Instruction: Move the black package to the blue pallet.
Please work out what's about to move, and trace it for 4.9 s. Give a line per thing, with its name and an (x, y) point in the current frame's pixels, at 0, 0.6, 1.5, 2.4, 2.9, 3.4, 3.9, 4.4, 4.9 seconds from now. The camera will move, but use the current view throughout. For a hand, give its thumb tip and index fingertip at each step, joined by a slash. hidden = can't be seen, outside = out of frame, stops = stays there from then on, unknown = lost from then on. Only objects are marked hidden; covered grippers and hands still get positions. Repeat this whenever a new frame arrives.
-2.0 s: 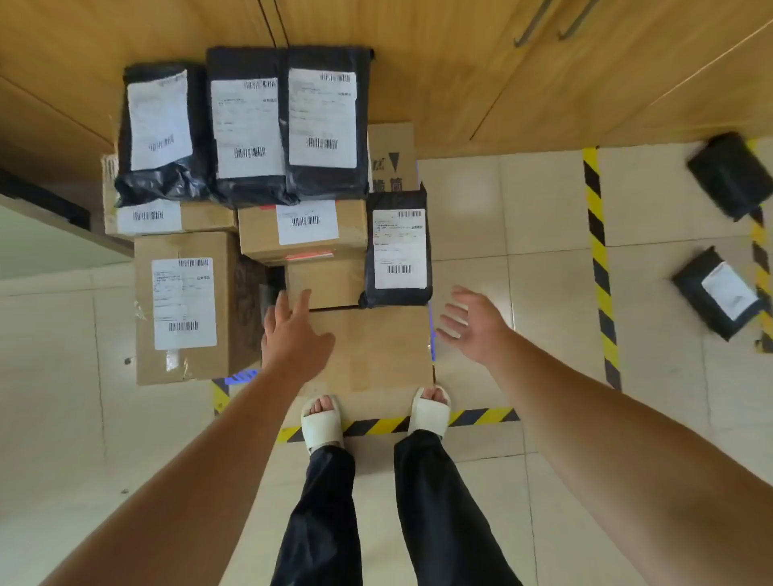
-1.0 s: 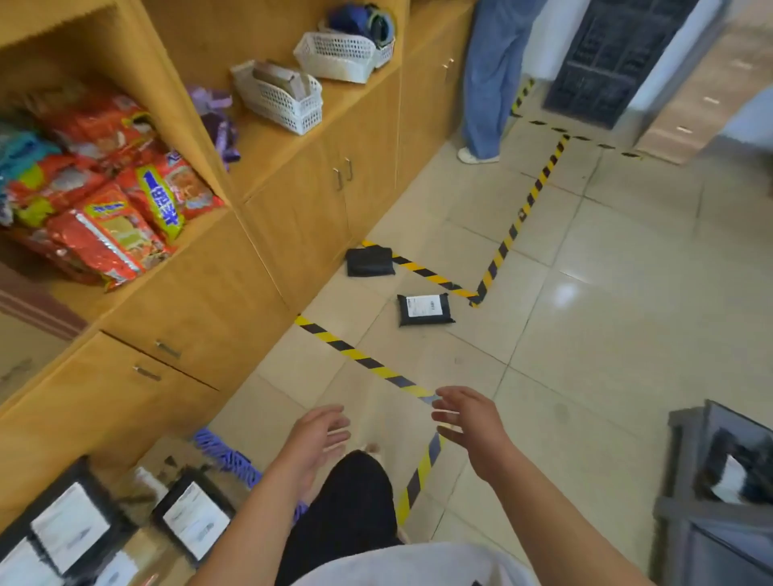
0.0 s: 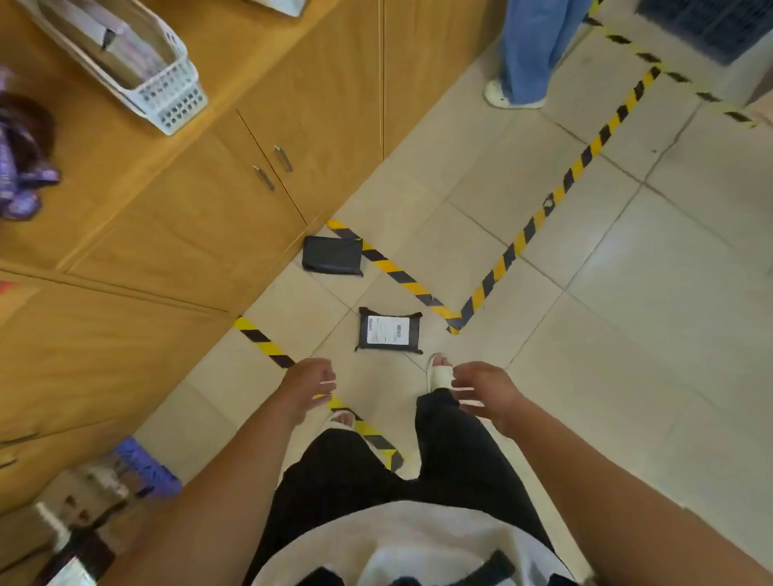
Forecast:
black package with white label: (389, 331) (389, 331) (390, 325) (269, 573) outside outside outside outside outside
left hand: (332, 367)/(336, 368) (362, 352)/(364, 352) (360, 330)/(350, 327) outside outside outside outside outside outside
right hand: (457, 371)/(453, 377) (422, 329)/(423, 331) (403, 296)/(412, 312) (284, 491)/(291, 479) outside outside outside outside outside

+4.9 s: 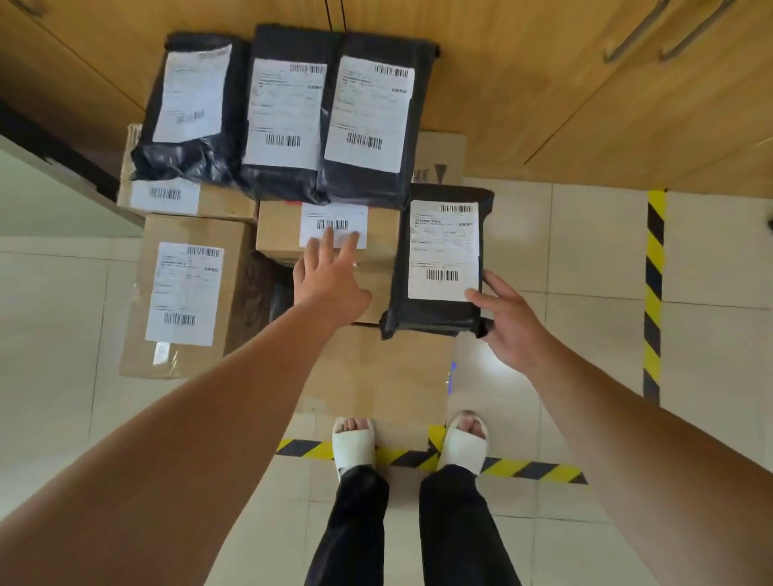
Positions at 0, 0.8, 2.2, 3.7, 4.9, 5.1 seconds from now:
left hand: (358, 289)/(352, 227) (497, 504)/(495, 448) outside outside unknown
right hand: (466, 297)/(465, 272) (668, 472)/(649, 456) outside outside unknown

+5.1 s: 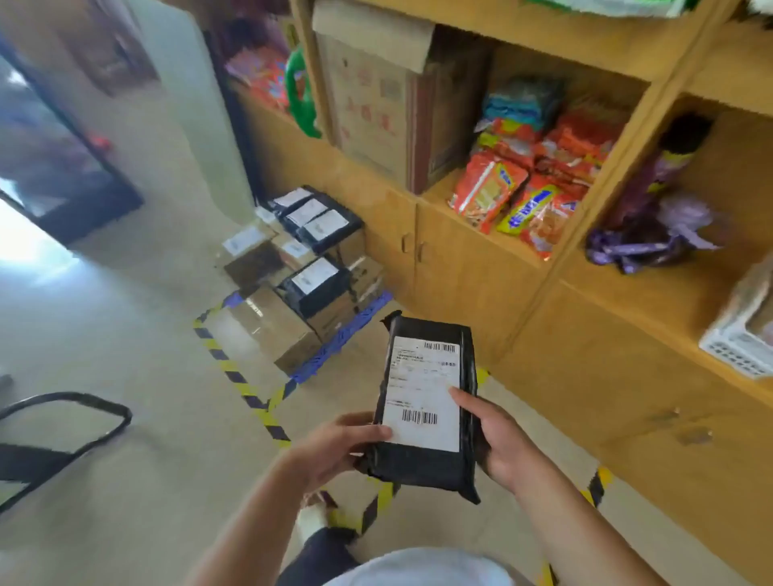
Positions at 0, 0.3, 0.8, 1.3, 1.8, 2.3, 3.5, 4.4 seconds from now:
black package with white label: (424, 401) (253, 363) (162, 293) (128, 252) (170, 280) (244, 302) (256, 299) (256, 299)
left hand: (392, 436)/(398, 423) (222, 391)/(238, 386) (135, 313)/(152, 314) (102, 257)/(115, 270) (157, 285)/(162, 291) (222, 301)/(222, 303) (237, 313)/(242, 309) (217, 265)/(223, 267)
right hand: (448, 393)/(434, 394) (277, 362)/(277, 369) (181, 297)/(187, 311) (137, 255)/(142, 269) (170, 296)/(172, 305) (252, 312)/(258, 312) (258, 343)/(284, 333) (251, 338)/(278, 327)

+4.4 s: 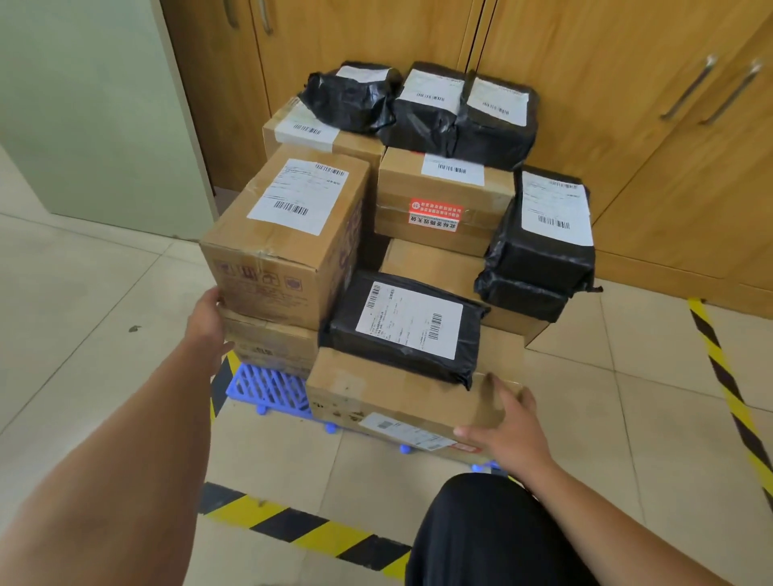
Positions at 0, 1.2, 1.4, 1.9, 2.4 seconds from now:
left hand: (227, 290)/(240, 291) (226, 295)/(244, 296) (227, 296)/(249, 297) (309, 195)/(284, 164) (332, 217)/(309, 186)
right hand: (454, 432)/(490, 372) (546, 317)/(534, 303) (543, 314)/(532, 301) (526, 216)/(545, 191) (509, 233)/(526, 207)

